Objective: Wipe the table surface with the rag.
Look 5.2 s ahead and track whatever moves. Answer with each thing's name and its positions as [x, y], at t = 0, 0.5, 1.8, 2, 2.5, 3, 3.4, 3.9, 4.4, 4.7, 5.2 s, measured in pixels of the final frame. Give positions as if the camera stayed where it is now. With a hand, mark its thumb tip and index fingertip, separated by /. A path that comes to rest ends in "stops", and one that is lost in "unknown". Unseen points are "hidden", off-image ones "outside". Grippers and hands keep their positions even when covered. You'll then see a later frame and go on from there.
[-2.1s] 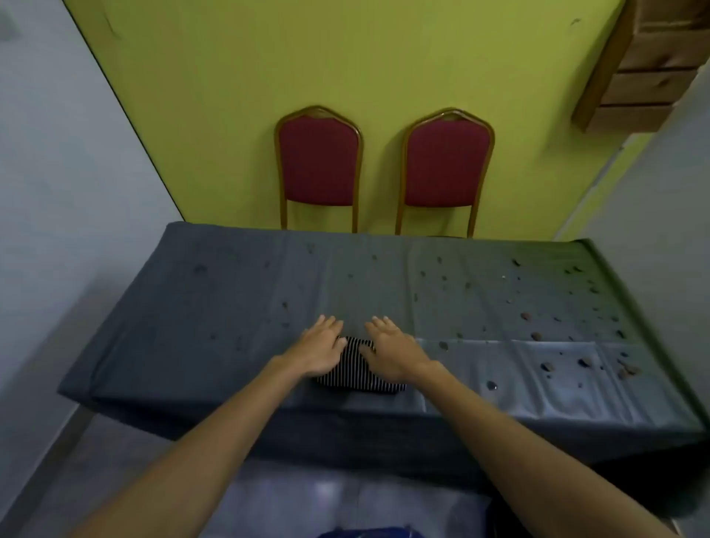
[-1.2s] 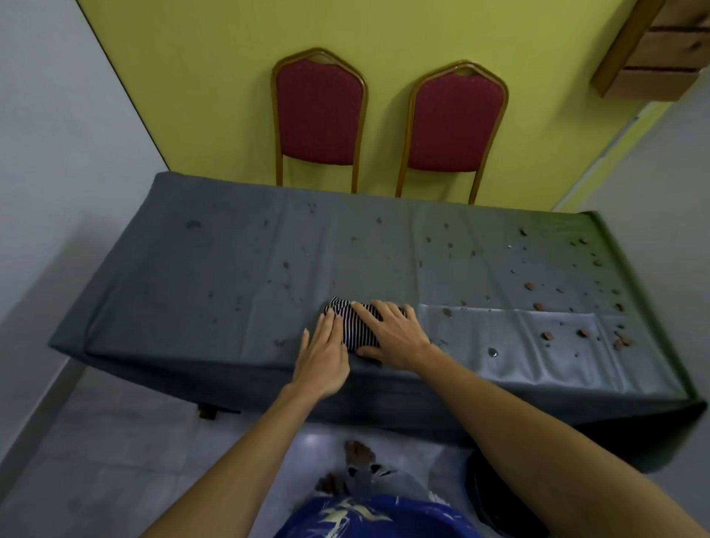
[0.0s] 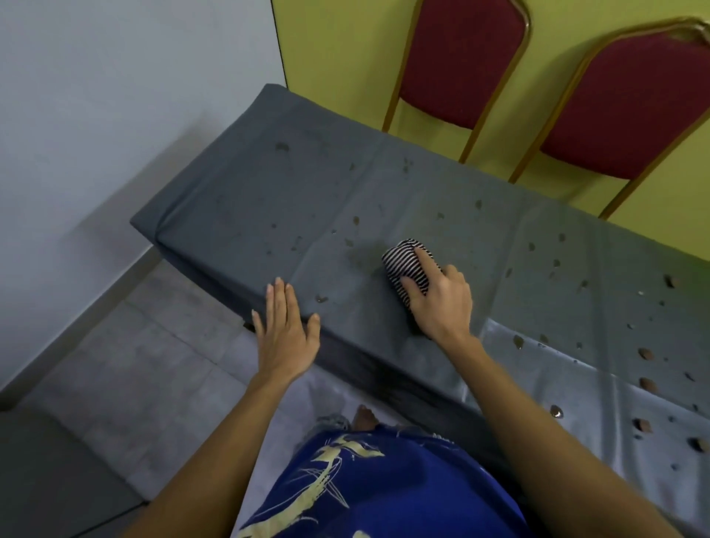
black and white striped rag: [410, 273] [330, 293] [305, 234] [276, 263] [262, 234] [315, 183] [247, 231] [200, 226] [239, 170] [194, 200] [153, 210]
left hand: [312, 314]/[283, 285] [312, 316]/[284, 285] [277, 285]/[242, 267] [273, 283]/[236, 264] [274, 283]/[240, 264] [265, 277]/[232, 259] [225, 263]/[199, 250] [216, 248]/[192, 235] [201, 244]/[179, 231] [198, 243]/[179, 230] [199, 250]/[183, 242]
right hand: [405, 280]/[418, 251] [338, 309]/[333, 273] [314, 248]/[310, 217] [290, 280]/[275, 250] [273, 251]/[264, 218] [320, 189]/[323, 162] [261, 241]/[249, 217] [210, 238]/[203, 206] [243, 178]/[243, 149] [207, 212]/[194, 189] [169, 223]/[158, 197]

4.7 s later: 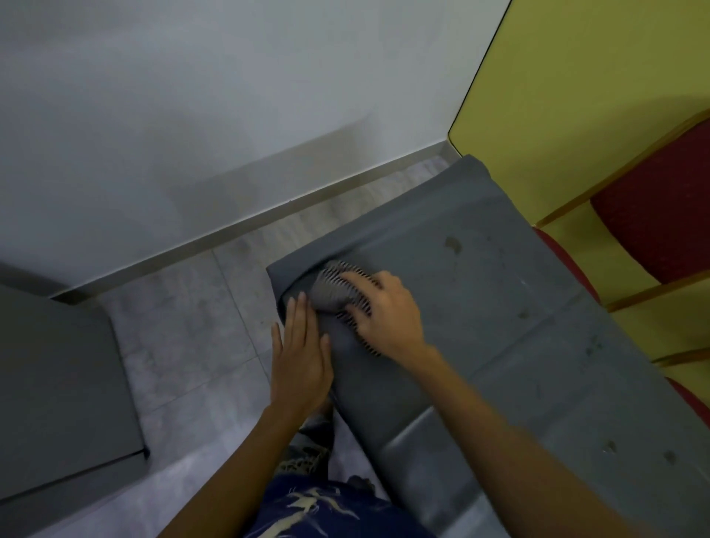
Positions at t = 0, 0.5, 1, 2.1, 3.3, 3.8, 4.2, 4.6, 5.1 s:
black and white striped rag: [343, 294] [299, 290] [371, 260] [395, 235] [386, 283] [402, 307] [505, 300] [454, 281] [422, 231]
left hand: [322, 336]/[309, 304] [318, 338]/[304, 310] [315, 332]/[296, 300] [312, 334]/[293, 301] [312, 338]/[297, 305] [379, 318]/[371, 285] [385, 304]/[380, 273] [398, 273]/[388, 247] [400, 282]/[391, 247]
right hand: [348, 308]/[347, 274] [306, 305]/[308, 270] [371, 268]/[382, 236] [399, 240]/[406, 212] [392, 293]/[399, 262] [402, 321]/[415, 289] [510, 297]/[540, 287] [458, 295]/[476, 270] [411, 247]/[436, 223]

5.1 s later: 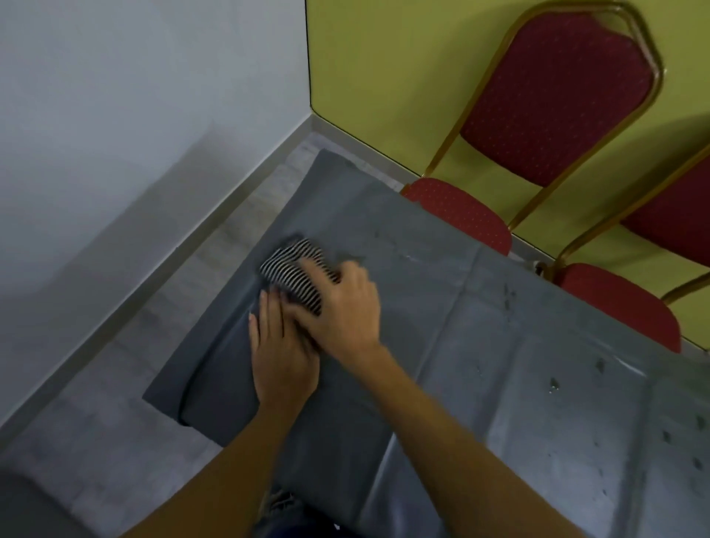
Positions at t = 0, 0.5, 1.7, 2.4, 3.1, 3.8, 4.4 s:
black and white striped rag: [298, 273] [415, 204] [489, 242] [537, 281] [556, 287] [575, 335] [577, 384]
left hand: [305, 329]/[279, 296] [298, 320]/[276, 293] [298, 323]/[277, 296] [365, 330]/[348, 300] [408, 349]/[389, 315] stops
right hand: [294, 297]/[310, 257] [420, 205]/[439, 182] [494, 244]/[514, 224] [543, 286]/[564, 267] [568, 290]/[587, 271] [584, 342]/[607, 321] [589, 392]/[610, 372]

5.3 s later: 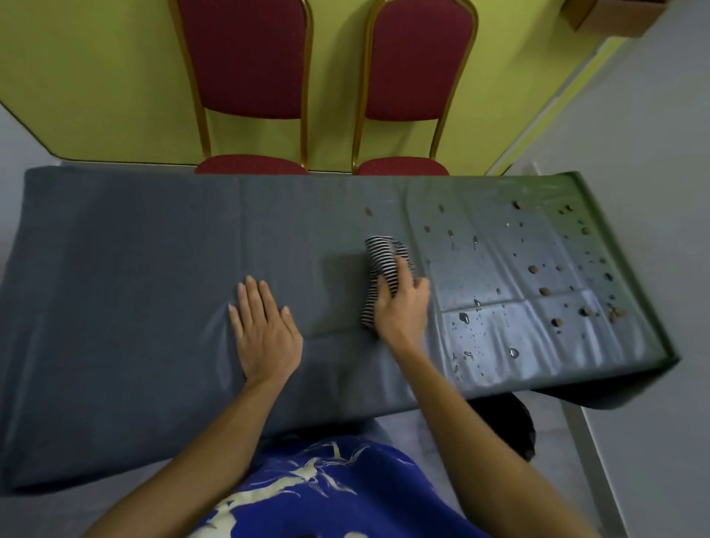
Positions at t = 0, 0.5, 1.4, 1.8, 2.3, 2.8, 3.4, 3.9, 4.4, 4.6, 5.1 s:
black and white striped rag: [385, 272] [427, 300] [350, 267] [419, 221] [400, 202] [339, 210] [359, 201] [429, 199] [451, 214] [445, 212] [464, 213]
left hand: [282, 310]/[255, 288] [279, 311]/[254, 289] [331, 279]/[311, 258] [327, 270]/[307, 250] [335, 261]/[314, 244] [334, 262]/[313, 244] [335, 262]/[313, 244] [336, 261]/[315, 244] [334, 264]/[314, 245] [363, 263]/[347, 239] [402, 281]/[388, 256]
right hand: [383, 278]/[398, 256] [437, 304]/[453, 287] [353, 277]/[357, 249] [422, 224]/[434, 206] [410, 202]/[414, 183] [345, 218]/[343, 194] [365, 213]/[365, 186] [431, 204]/[438, 183] [458, 217]/[465, 198] [444, 217]/[455, 197] [471, 216]/[483, 203]

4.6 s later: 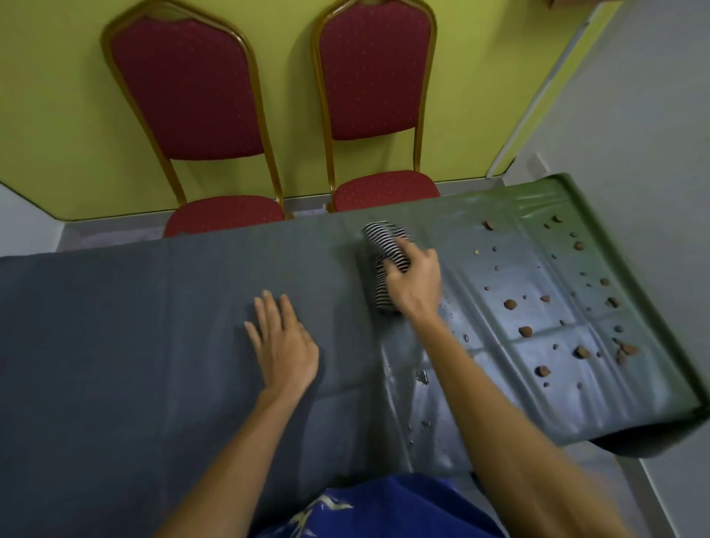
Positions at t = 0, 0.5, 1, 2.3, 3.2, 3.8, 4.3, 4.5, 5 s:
black and white striped rag: [387, 255] [414, 251] [425, 286] [446, 391] [499, 404] [540, 402] [505, 390] [551, 357] [463, 395]
left hand: [295, 327]/[279, 299] [343, 341]/[329, 312] [342, 341]/[328, 312] [331, 388]/[314, 356] [375, 420]/[361, 381] [372, 420]/[358, 382] [423, 405]/[401, 372] [426, 404]/[402, 372] [421, 414]/[405, 373]
right hand: [386, 261]/[398, 236] [421, 254]/[436, 235] [432, 293]/[440, 268] [456, 403]/[466, 370] [494, 416]/[515, 382] [550, 416]/[560, 383] [515, 402]/[509, 365] [561, 368]/[561, 335] [472, 428]/[466, 384]

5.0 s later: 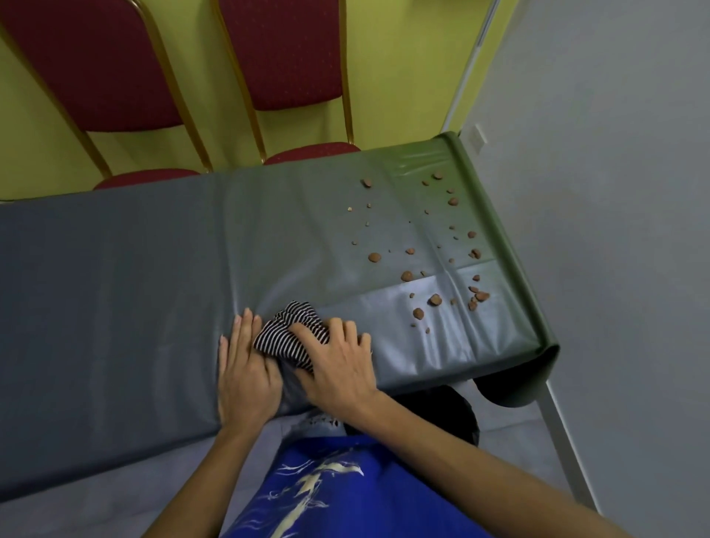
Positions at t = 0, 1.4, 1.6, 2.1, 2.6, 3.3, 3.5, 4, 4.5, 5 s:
black and white striped rag: [293, 336] [359, 270] [278, 296] [360, 255] [370, 238] [374, 213] [364, 212] [312, 197] [306, 178] [378, 162]
left hand: [262, 357]/[253, 320] [260, 348]/[247, 318] [261, 315]/[247, 290] [265, 288]/[246, 266] [267, 267]/[247, 248] [266, 265]/[247, 248] [265, 267]/[247, 250] [279, 243]/[261, 225] stops
right hand: [300, 366]/[297, 325] [354, 278]/[372, 248] [280, 305]/[287, 272] [359, 261]/[374, 229] [373, 242]/[388, 220] [377, 216]/[393, 198] [363, 214]/[378, 195] [314, 202]/[321, 174] [303, 189]/[313, 161] [379, 161]/[396, 150]

